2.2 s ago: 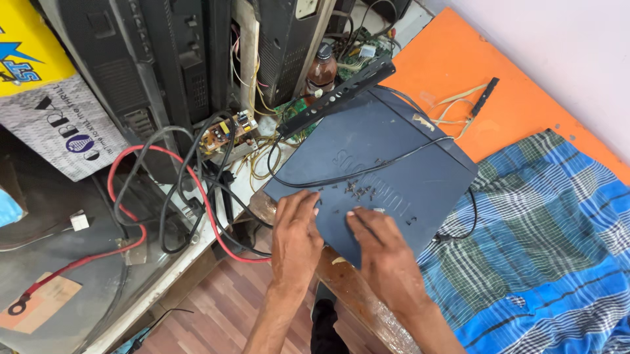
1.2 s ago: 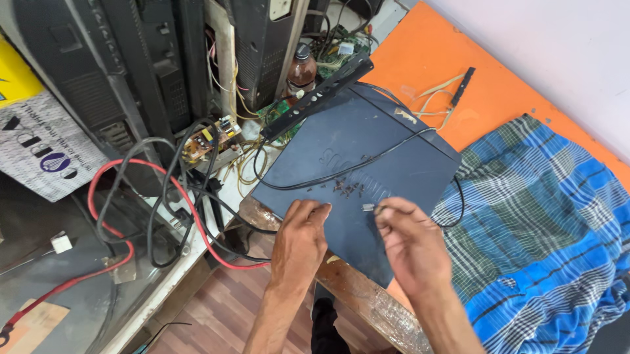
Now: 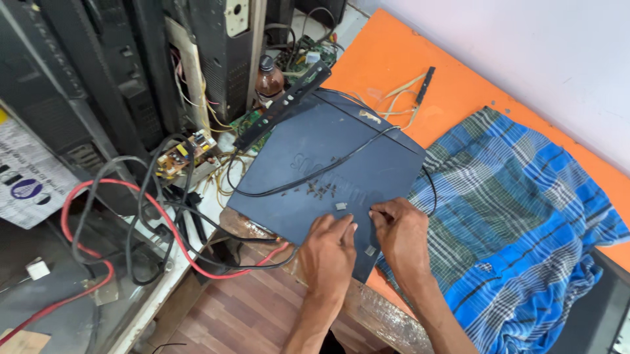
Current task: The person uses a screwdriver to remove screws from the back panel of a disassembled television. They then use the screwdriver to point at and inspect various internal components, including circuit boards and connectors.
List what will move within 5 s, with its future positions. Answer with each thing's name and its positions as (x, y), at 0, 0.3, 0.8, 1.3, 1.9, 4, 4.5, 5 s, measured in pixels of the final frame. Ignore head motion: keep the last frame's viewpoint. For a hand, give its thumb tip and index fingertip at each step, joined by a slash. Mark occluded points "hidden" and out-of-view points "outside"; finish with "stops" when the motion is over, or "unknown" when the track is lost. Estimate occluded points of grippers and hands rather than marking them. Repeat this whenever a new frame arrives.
blue plaid cloth: (507, 226) (507, 226) (507, 226) (507, 226) (507, 226) (471, 215) stops
handful of small black screws: (320, 206) (319, 212) (316, 223) hidden hidden hidden hidden (538, 312)
left hand: (354, 226)/(349, 215) (353, 222)/(351, 218) (298, 213)/(321, 202) (362, 226)/(387, 224) (501, 344)/(498, 346) (496, 221)/(473, 233) (529, 292)/(507, 305) (533, 294)/(547, 301)
right hand: (373, 214)/(374, 207) (379, 210)/(375, 206) (379, 196)/(376, 195) (374, 267)/(380, 237) outside unknown

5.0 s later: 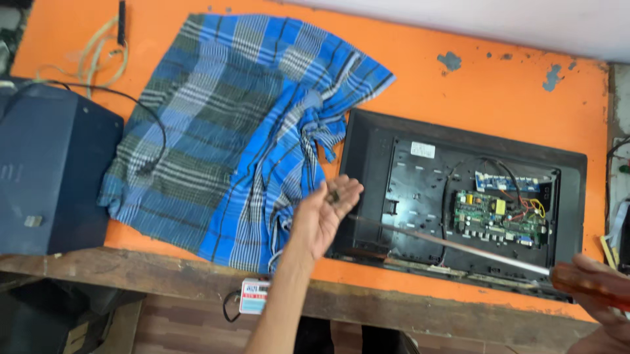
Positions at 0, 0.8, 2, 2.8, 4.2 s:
long screwdriver with red handle: (541, 271) (543, 269) (536, 265) (534, 267) (527, 254)
handful of small black screws: (335, 197) (339, 207) (328, 217) hidden (339, 208)
left hand: (322, 182)/(344, 182) (324, 191)/(351, 181) (328, 200)/(336, 197) (334, 212)/(340, 208) (324, 195)/(349, 186)
right hand: (595, 271)/(566, 267) (610, 282)/(579, 274) (613, 272)/(580, 262) (616, 269)/(582, 258) (620, 274)/(583, 260)

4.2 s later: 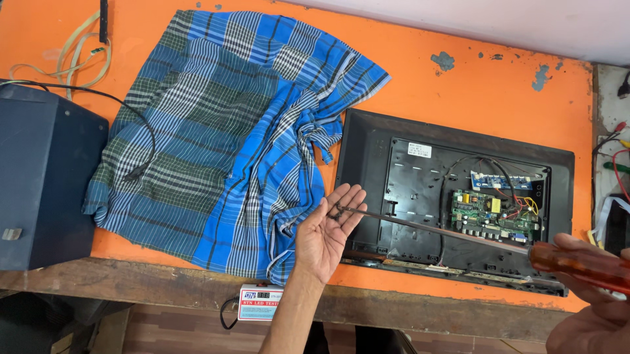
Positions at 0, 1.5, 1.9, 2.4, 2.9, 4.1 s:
long screwdriver with red handle: (524, 252) (533, 245) (523, 244) (515, 241) (507, 228) (507, 229)
left hand: (322, 197)/(347, 187) (337, 197)/(353, 181) (330, 193)/(343, 190) (322, 191)/(322, 190) (326, 187)/(329, 183) (337, 178)/(336, 177)
right hand: (615, 270)/(579, 256) outside/(599, 248) outside/(599, 246) outside/(594, 247) outside/(593, 231) (618, 246)/(594, 232)

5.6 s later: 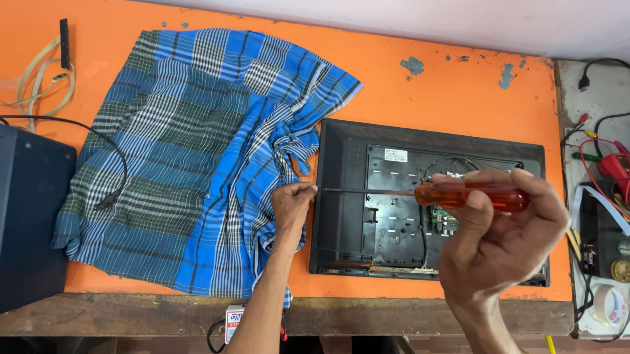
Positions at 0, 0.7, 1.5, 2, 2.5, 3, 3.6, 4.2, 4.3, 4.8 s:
long screwdriver with red handle: (428, 194) (408, 185) (371, 195) (358, 175) (358, 171) (359, 167) (350, 163) stops
right hand: (485, 192)/(513, 183) (454, 180)/(481, 166) (383, 202)/(409, 172) (354, 176)/(390, 124) (350, 164)/(389, 116) (348, 161)/(380, 117) (347, 164)/(374, 113) (344, 159)/(374, 111) (338, 166)/(373, 111) (339, 164)/(372, 112)

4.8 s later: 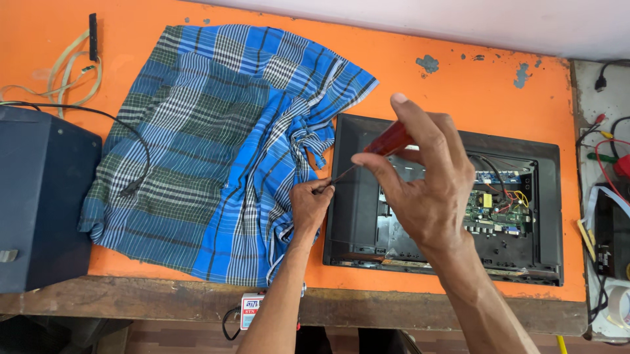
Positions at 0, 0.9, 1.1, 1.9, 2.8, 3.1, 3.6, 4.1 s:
long screwdriver with red handle: (375, 148) (371, 150) (368, 151) (428, 144) (388, 157) (384, 158) (392, 157) (404, 150)
left hand: (333, 186)/(332, 179) (333, 187)/(332, 179) (333, 187)/(333, 178) (302, 180)/(317, 169) (300, 178)/(317, 168) (301, 178)/(317, 168) (301, 178)/(317, 168) (317, 182)/(320, 172)
right hand: (361, 152)/(399, 99) (367, 148)/(394, 104) (365, 163)/(394, 117) (440, 142)/(505, 103) (394, 157)/(450, 113) (389, 158)/(444, 114) (403, 154)/(463, 108) (417, 146)/(487, 102)

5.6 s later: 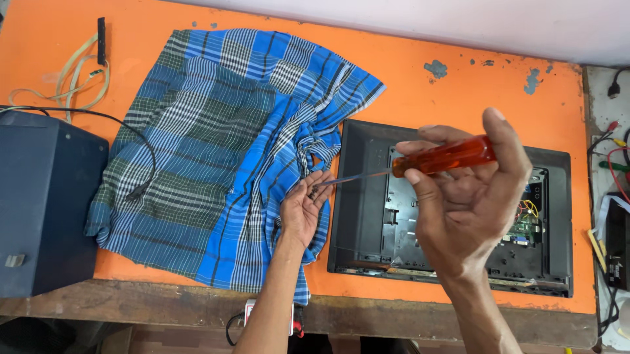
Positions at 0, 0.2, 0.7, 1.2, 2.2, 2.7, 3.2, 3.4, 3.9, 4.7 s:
long screwdriver with red handle: (405, 167) (412, 163) (414, 164) (426, 153) (437, 69) (423, 55) (429, 52) (437, 62) (446, 54) (442, 60)
left hand: (303, 180)/(320, 173) (312, 183)/(321, 174) (319, 185)/(321, 178) (321, 186)/(323, 179) (347, 133)/(342, 120) (346, 131)/(337, 118) (337, 124)/(339, 117) (335, 120)/(339, 118) (342, 123)/(341, 121) (344, 126)/(346, 124)
right hand: (418, 165)/(489, 119) (427, 159)/(503, 117) (431, 160)/(505, 118) (441, 147)/(529, 94) (454, 60)/(528, 5) (433, 48)/outside (437, 40)/outside (446, 54)/outside (459, 50)/outside (456, 47)/outside

